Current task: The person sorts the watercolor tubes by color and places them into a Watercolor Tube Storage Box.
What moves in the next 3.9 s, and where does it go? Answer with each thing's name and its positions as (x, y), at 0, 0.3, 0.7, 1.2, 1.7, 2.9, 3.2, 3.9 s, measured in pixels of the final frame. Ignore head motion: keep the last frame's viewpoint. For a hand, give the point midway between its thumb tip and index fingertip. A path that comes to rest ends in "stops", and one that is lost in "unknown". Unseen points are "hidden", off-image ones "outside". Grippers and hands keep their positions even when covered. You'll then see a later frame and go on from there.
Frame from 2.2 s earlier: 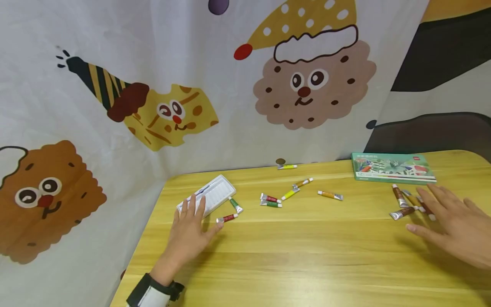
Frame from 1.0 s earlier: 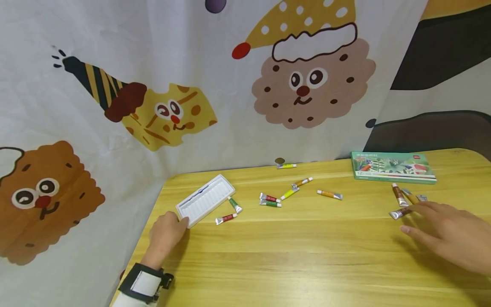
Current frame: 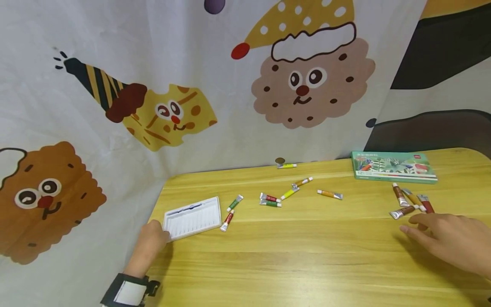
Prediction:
white plastic paint tube tray: (193, 218) (191, 223) (190, 239) (196, 250) (208, 250) (249, 248) (261, 247) (278, 245)
left hand: (164, 236) (162, 240) (157, 246) (162, 253) (175, 250) (214, 252) (228, 253) (244, 252)
right hand: (410, 229) (411, 229) (411, 228) (407, 227) (393, 226) (369, 225) (364, 226) (354, 226)

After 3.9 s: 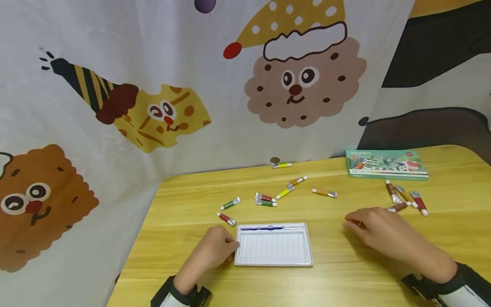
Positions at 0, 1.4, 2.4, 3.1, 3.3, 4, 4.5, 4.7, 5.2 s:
white plastic paint tube tray: (273, 245) (307, 231) (312, 228) stops
red watercolor tube: (226, 219) (226, 219) (226, 219) (226, 219) (226, 219) (229, 218) (227, 218) (230, 219) (241, 218)
left hand: (239, 252) (271, 236) (276, 234) (260, 223) (236, 214) (232, 223) (231, 225) (233, 226) (243, 221)
right hand: (349, 224) (342, 232) (348, 228) stops

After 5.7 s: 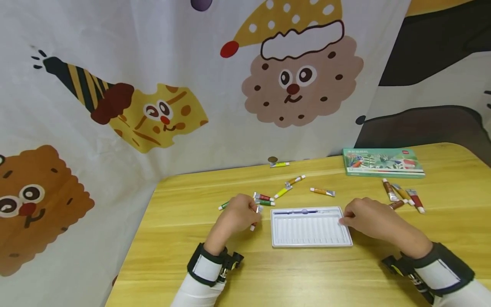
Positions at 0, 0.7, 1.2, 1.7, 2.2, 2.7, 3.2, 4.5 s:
red watercolor tube: (255, 218) (276, 228) (278, 229) stops
left hand: (260, 219) (278, 231) (279, 234) (281, 234) (280, 236) (280, 235) (278, 229) (263, 203)

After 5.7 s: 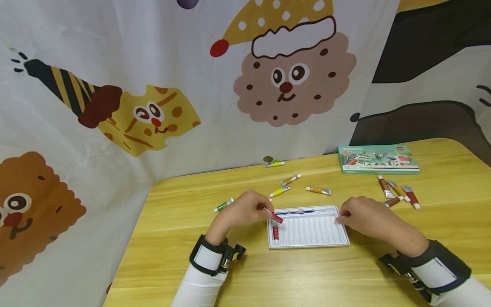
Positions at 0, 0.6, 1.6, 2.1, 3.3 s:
red watercolor tube: (274, 216) (276, 228) (282, 231) stops
left hand: (275, 217) (282, 227) (284, 223) (279, 231) (283, 236)

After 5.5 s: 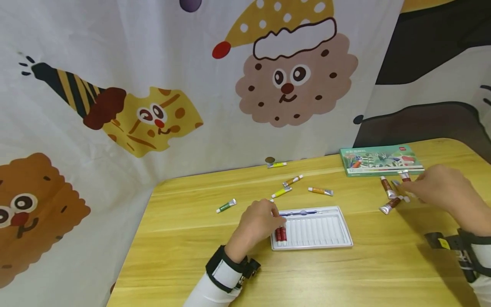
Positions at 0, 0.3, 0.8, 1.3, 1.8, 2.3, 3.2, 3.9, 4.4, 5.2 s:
red watercolor tube: hidden (368, 178) (315, 206) (310, 210) (291, 205) (287, 222) (288, 232) stops
left hand: (285, 223) (289, 204) (308, 204) (313, 210) (295, 205) (289, 221) (288, 231) (288, 233) (292, 241) (290, 238)

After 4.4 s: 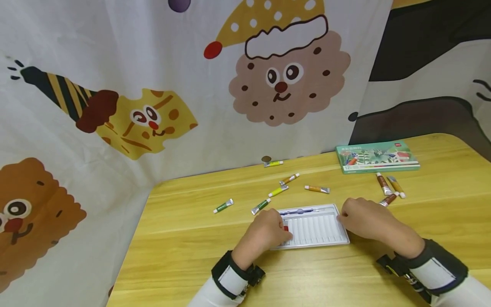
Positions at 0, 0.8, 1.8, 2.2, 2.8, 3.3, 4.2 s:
green watercolor tube: (223, 206) (223, 206) (224, 205) (224, 205) (222, 203) (248, 202) (284, 221)
left hand: (289, 240) (286, 237) (231, 195) (227, 208) (226, 207) (252, 203) (284, 226)

